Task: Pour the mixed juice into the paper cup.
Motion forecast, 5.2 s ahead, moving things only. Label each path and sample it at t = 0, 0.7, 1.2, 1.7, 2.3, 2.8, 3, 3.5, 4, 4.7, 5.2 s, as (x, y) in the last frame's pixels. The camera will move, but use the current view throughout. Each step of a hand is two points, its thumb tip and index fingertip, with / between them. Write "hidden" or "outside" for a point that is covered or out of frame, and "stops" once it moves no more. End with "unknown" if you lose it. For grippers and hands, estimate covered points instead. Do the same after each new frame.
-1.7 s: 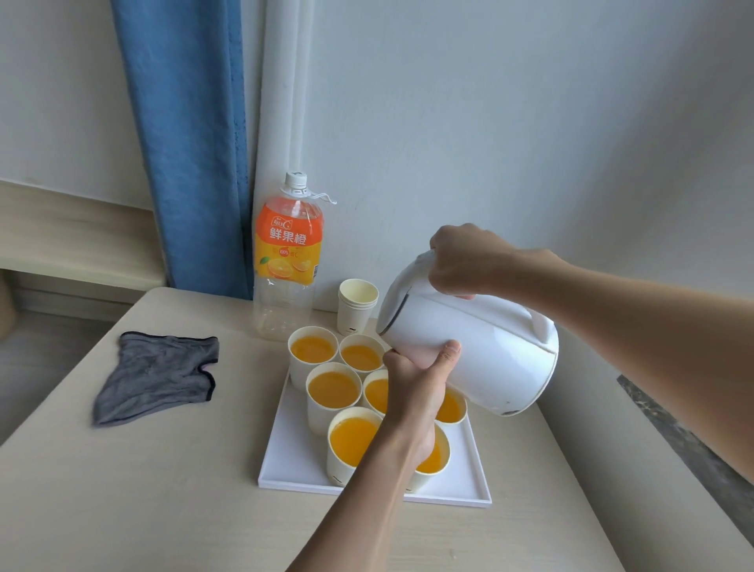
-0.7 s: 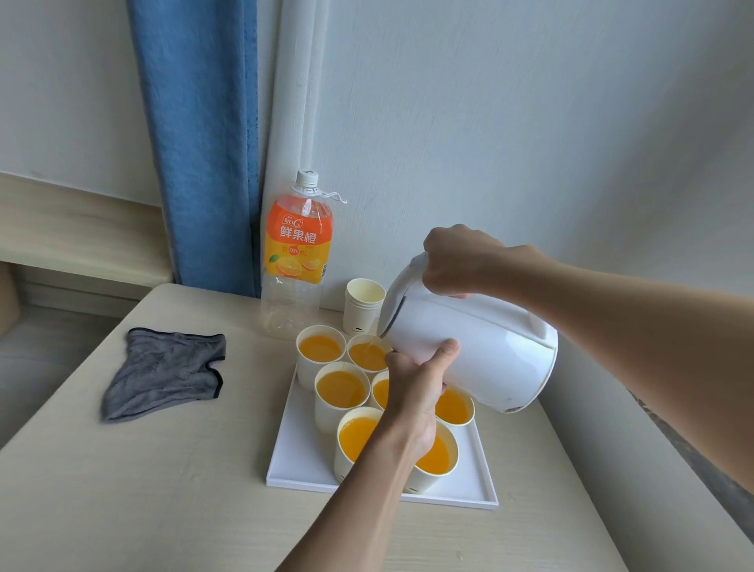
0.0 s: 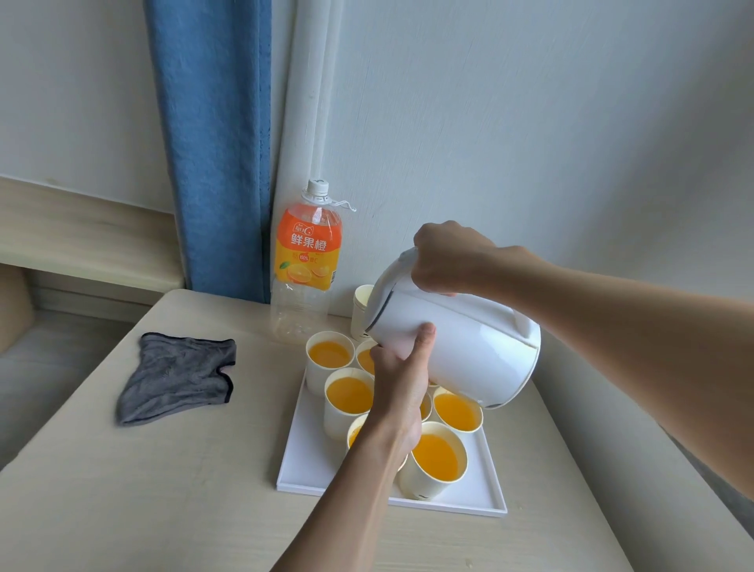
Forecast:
white electric kettle: (456, 334) (411, 321) (425, 326) (430, 333) (429, 332) (428, 331) (432, 333) (462, 384) (451, 383) (457, 387) (481, 408)
left hand: (436, 327)/(407, 324) (394, 318)/(370, 321) (408, 320)/(381, 320) (415, 325)/(385, 323) (412, 326)/(385, 323) (410, 326)/(384, 320) (415, 327)/(388, 323) (436, 373)/(410, 371) (425, 374)/(405, 373) (432, 377)/(410, 374) (460, 399)/(427, 383)
right hand: (439, 269)/(435, 270) (371, 255)/(369, 258) (393, 259)/(396, 264) (393, 263)/(398, 268) (385, 266)/(389, 270) (382, 267)/(387, 271) (394, 266)/(398, 273) (428, 316)/(417, 318) (415, 316)/(406, 320) (419, 317)/(411, 321) (475, 342)/(456, 337)

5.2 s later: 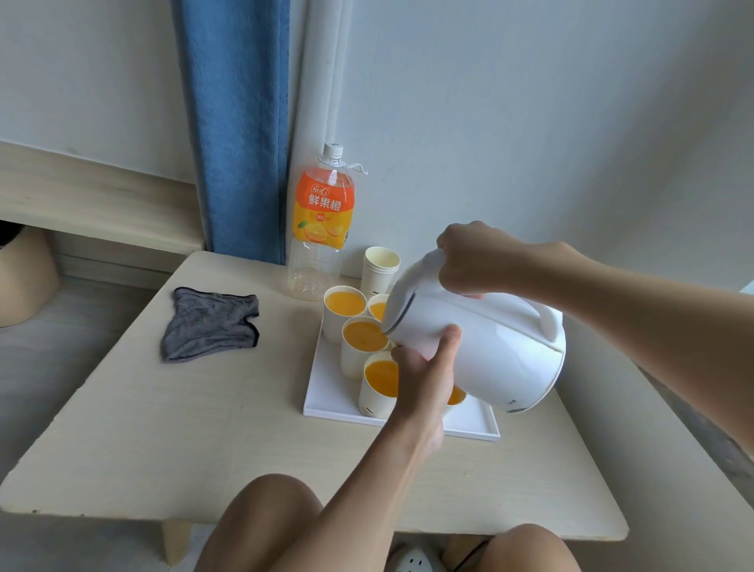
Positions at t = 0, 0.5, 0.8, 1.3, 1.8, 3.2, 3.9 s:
white electric kettle: (477, 335) (493, 366) (492, 364) (490, 356) (488, 353) (487, 351) (501, 355)
left hand: (460, 326)/(431, 322) (472, 356)/(446, 359) (471, 355)/(444, 353) (465, 354)/(445, 348) (463, 349)/(447, 341) (461, 348)/(454, 340) (473, 353)/(461, 345)
right hand: (473, 278)/(458, 276) (464, 303)/(451, 303) (446, 295)/(445, 299) (429, 289)/(432, 289) (417, 288)/(430, 292) (424, 289)/(425, 288) (451, 282)/(461, 287)

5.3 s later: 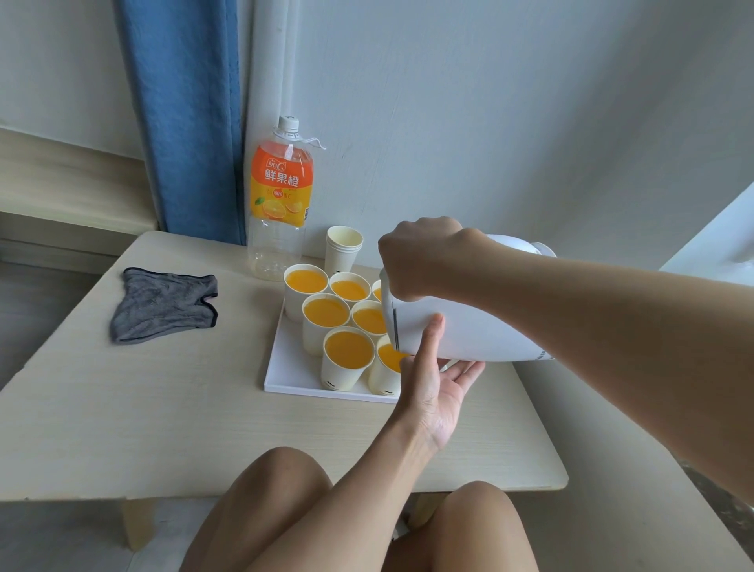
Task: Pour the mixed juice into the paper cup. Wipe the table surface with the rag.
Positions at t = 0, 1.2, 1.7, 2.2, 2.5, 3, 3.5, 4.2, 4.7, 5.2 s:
white electric kettle: (468, 313) (315, 249) (164, 193) (166, 218) (176, 224) stops
dark gray rag: (163, 303) (163, 303) (172, 297) (177, 322) (184, 342) (178, 369) (244, 456) (406, 452) (490, 437) (481, 387)
left hand: (450, 318)/(444, 323) (239, 218)/(251, 214) (163, 309)/(159, 304) (174, 341)/(157, 334) (173, 357)/(186, 317) (141, 357)/(171, 336) (226, 432)/(239, 430) (358, 437)/(366, 427) (412, 466)/(404, 428) (404, 466)/(408, 419)
right hand: (396, 269)/(407, 265) (375, 200)/(356, 189) (187, 162)/(183, 150) (194, 209)/(188, 198) (203, 225)/(204, 213) (170, 378)/(192, 347) (257, 471)/(247, 427) (420, 458)/(402, 416) (488, 427)/(495, 401) (472, 381)/(471, 358)

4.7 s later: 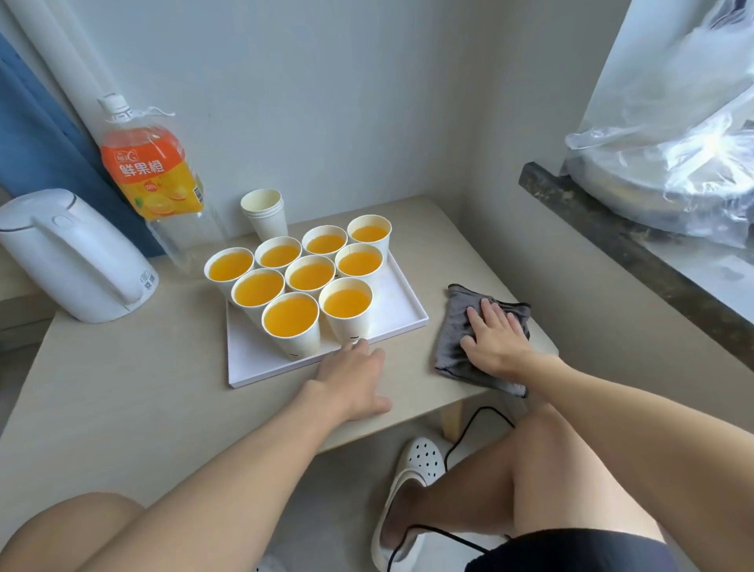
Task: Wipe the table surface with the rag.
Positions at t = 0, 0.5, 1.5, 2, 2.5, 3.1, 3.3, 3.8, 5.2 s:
dark gray rag: (477, 340) (457, 295) (294, 425) (140, 398) stops
white tray with juice-filled paper cups: (318, 309) (318, 309) (318, 309) (318, 309) (318, 309) (316, 303) (317, 303) (316, 305) (378, 275)
left hand: (389, 400)/(375, 367) (386, 402)/(381, 356) (256, 409)/(259, 412) (71, 396)/(100, 380) (202, 376)/(205, 363) (236, 358)/(237, 356) (236, 361)/(235, 350) (232, 365)/(238, 350) (335, 339)/(310, 304)
right hand: (465, 333)/(470, 304) (441, 294)/(437, 270) (261, 460)/(254, 427) (85, 431)/(76, 389) (262, 390)/(249, 389) (419, 312)/(426, 318) (424, 317)/(428, 319) (422, 317)/(426, 317) (451, 298)/(460, 293)

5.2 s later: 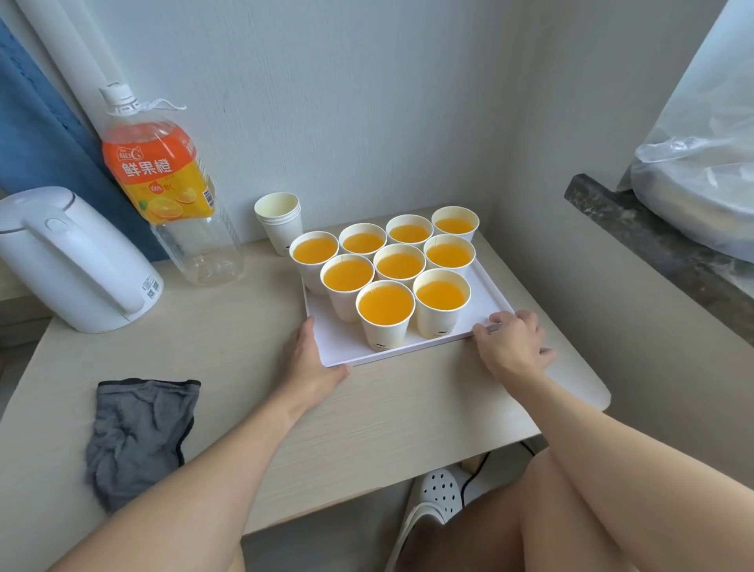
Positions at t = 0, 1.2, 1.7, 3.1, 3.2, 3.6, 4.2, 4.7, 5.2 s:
white tray with juice-filled paper cups: (403, 295) (401, 256) (398, 247) (397, 234) stops
empty juice bottle with orange label: (167, 191) (167, 191) (167, 191) (167, 191) (167, 191) (167, 191) (185, 186) (194, 181) (188, 182)
left hand: (353, 366)/(325, 323) (359, 310)/(324, 287) (359, 300)/(321, 275) (362, 281)/(328, 264) (345, 276)/(318, 269) (233, 255)/(188, 262) (230, 243)/(179, 223) (240, 242)/(178, 221) (142, 235)/(146, 217)
right hand: (483, 324)/(492, 317) (477, 285)/(473, 293) (472, 274)/(470, 279) (465, 262)/(474, 258) (466, 271)/(474, 264) (298, 277)/(300, 257) (279, 266)/(273, 242) (279, 269)/(274, 243) (199, 287)/(203, 275)

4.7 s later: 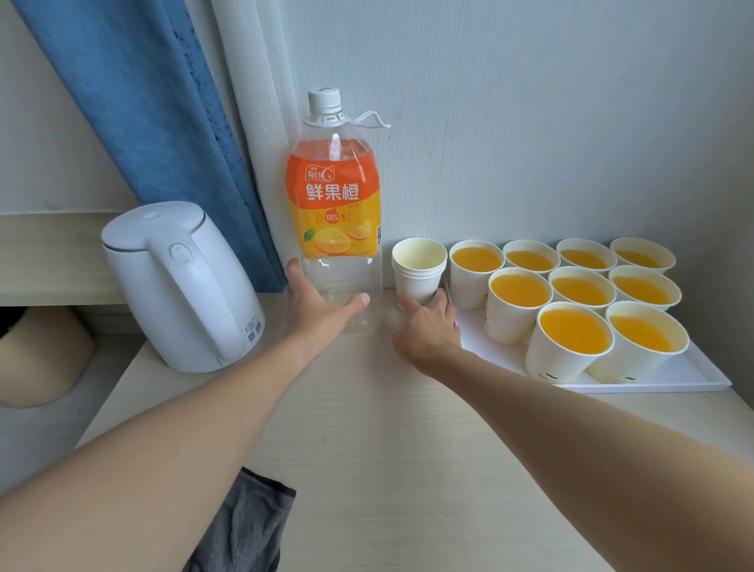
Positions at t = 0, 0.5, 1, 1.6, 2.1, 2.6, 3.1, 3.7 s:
white electric kettle: (184, 289) (184, 289) (200, 289) (221, 283) stops
dark gray rag: (245, 526) (245, 526) (245, 526) (229, 566) (370, 420) (409, 445) (511, 483) (445, 450)
left hand: (370, 296)/(303, 257) (274, 280)/(283, 258) (135, 277)/(138, 257) (182, 469)/(220, 463) (333, 437)/(334, 382) (389, 485)/(374, 418) (546, 546)/(525, 453) (474, 504)/(459, 425)
right hand: (405, 335)/(400, 299) (317, 349)/(322, 331) (195, 308)/(214, 298) (176, 545)/(211, 467) (353, 406)/(363, 359) (397, 441)/(404, 385) (546, 511)/(547, 452) (465, 467)/(474, 412)

